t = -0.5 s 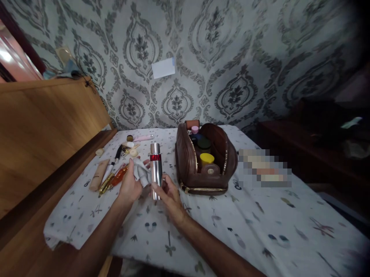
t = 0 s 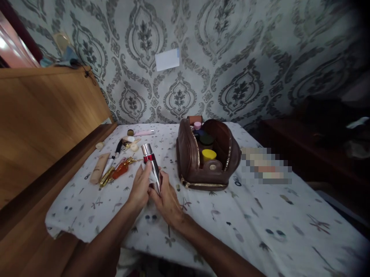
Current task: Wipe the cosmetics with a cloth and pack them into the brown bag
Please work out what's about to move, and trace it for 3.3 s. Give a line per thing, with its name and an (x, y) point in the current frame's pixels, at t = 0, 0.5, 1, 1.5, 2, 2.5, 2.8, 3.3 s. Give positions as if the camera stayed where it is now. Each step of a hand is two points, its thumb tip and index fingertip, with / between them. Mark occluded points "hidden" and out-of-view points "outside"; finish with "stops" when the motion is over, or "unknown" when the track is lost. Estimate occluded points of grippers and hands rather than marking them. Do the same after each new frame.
silver bottle with red band: (152, 168) (148, 171) (146, 196) (147, 188) (144, 186) (153, 185) (156, 181) (161, 175)
pale gray cloth: (141, 165) (139, 164) (142, 188) (149, 186) (132, 192) (136, 199) (137, 190) (152, 186)
left hand: (151, 161)/(154, 165) (151, 157)/(147, 158) (152, 193)/(155, 185) (154, 195)/(151, 172) (134, 194)/(134, 182) (148, 207)/(144, 189) (143, 192)/(140, 178) (156, 192)/(151, 169)
right hand: (151, 188)/(156, 169) (145, 197)/(147, 171) (156, 175)/(159, 177) (154, 177)/(157, 178) (160, 172)/(163, 177) (155, 178)/(155, 177) (153, 180)/(153, 176) (156, 176)/(156, 171)

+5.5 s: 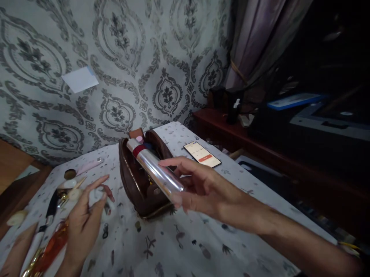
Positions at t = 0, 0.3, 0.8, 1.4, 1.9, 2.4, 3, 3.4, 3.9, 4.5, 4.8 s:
silver bottle with red band: (156, 171) (153, 176) (141, 172) (140, 179) (139, 185) (139, 185) (139, 185) (139, 185) (139, 185) (139, 185) hidden
pale gray cloth: (97, 199) (119, 195) (119, 196) (117, 197) (117, 198) (119, 199) (110, 209) (110, 209) stops
left hand: (107, 192)/(109, 175) (117, 195)/(130, 173) (116, 196)/(130, 175) (116, 196)/(129, 177) (115, 198)/(128, 176) (115, 200)/(127, 176) (111, 213)/(113, 192) (110, 212)/(113, 193) (115, 211)/(119, 195) stops
right hand: (170, 197)/(157, 164) (153, 185)/(147, 168) (134, 177)/(131, 166) (141, 184)/(136, 179) (137, 158)/(132, 160) (147, 257)/(142, 263) (138, 157)/(138, 160) (139, 154)/(135, 156) (139, 150)/(135, 153) (140, 153)/(139, 154) (143, 162)/(138, 151)

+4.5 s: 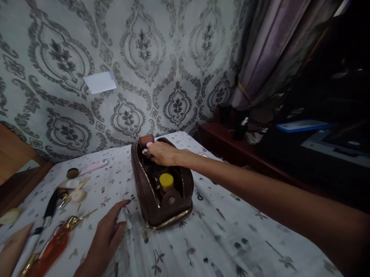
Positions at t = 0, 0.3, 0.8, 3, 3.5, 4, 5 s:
pale gray cloth: (123, 215) (122, 215) (123, 216) (114, 212) (111, 211) (108, 210) hidden
left hand: (125, 219)/(128, 202) (123, 218)/(127, 202) (124, 218)/(129, 203) (116, 215)/(121, 203) unknown
right hand: (153, 158)/(151, 159) (155, 169)/(151, 157) (156, 169)/(150, 155) (157, 166)/(156, 164) (158, 167)/(153, 165) outside (79, 267)/(90, 270)

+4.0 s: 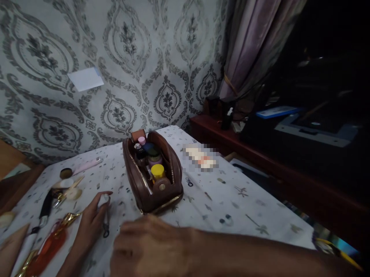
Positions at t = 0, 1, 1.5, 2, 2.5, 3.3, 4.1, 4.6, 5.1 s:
pale gray cloth: (104, 202) hidden hidden hidden (65, 221) (85, 237) (91, 232) (96, 229) (103, 228)
small gold and black bottle: (58, 195) (58, 195) (58, 195) (51, 198) (91, 225) (99, 221) (82, 257) (118, 183) (133, 147)
left hand: (108, 201)/(111, 195) (42, 206)/(50, 208) (29, 199)/(35, 195) (56, 190)/(59, 190) (75, 211)/(85, 209) (87, 221)/(100, 215) unknown
right hand: (123, 266)/(124, 264) (78, 254)/(89, 256) (80, 252)/(91, 260) (80, 252)/(92, 260) (78, 244)/(84, 239) (85, 242)/(90, 231) (78, 247)/(75, 243) (116, 175)/(118, 180) (132, 133)/(135, 139)

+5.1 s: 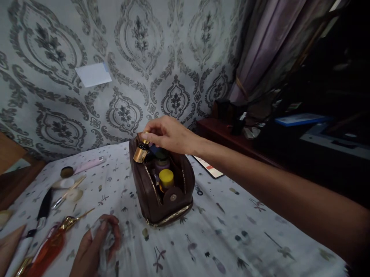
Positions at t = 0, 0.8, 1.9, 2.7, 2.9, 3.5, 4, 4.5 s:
pale gray cloth: (105, 240) (109, 237) (110, 235) (110, 237) (111, 236) (111, 237) (109, 236) hidden
small gold and black bottle: (142, 150) hidden hidden hidden hidden hidden hidden (150, 163)
left hand: (111, 218)/(116, 224) (117, 217)/(120, 221) (116, 217)/(120, 221) (116, 218)/(118, 221) (115, 216)/(118, 220) (116, 217)/(119, 222) (118, 217)/(121, 221) (104, 220)/(107, 238)
right hand: (143, 135)/(146, 142) (153, 160)/(150, 160) (152, 154)/(149, 157) (152, 155)/(149, 157) (152, 154)/(149, 157) (153, 156)/(150, 160) (141, 154)/(143, 159) outside

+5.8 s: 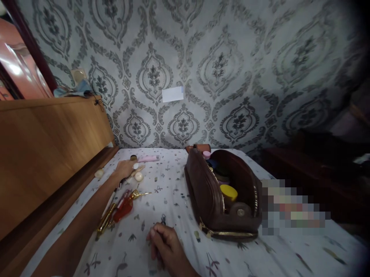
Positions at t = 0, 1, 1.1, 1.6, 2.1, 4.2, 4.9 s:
pale gray cloth: hidden hidden hidden hidden (133, 203) (157, 231) (160, 225)
cream tube with white cap: (135, 166) (153, 184) stops
black cosmetic tube: hidden hidden hidden (121, 173) (144, 185) (167, 208) (182, 210)
left hand: (137, 166)/(136, 162) (135, 168)/(134, 171) (133, 172)/(131, 172) (122, 180)/(118, 178) (143, 201)/(143, 200) (163, 214)/(162, 209) (164, 210)/(165, 201)
right hand: (151, 227)/(148, 243) (150, 228)/(147, 241) (150, 228)/(147, 242) (149, 229)/(147, 242) (154, 225)/(149, 209) (162, 248)/(167, 227) (168, 224)/(172, 216)

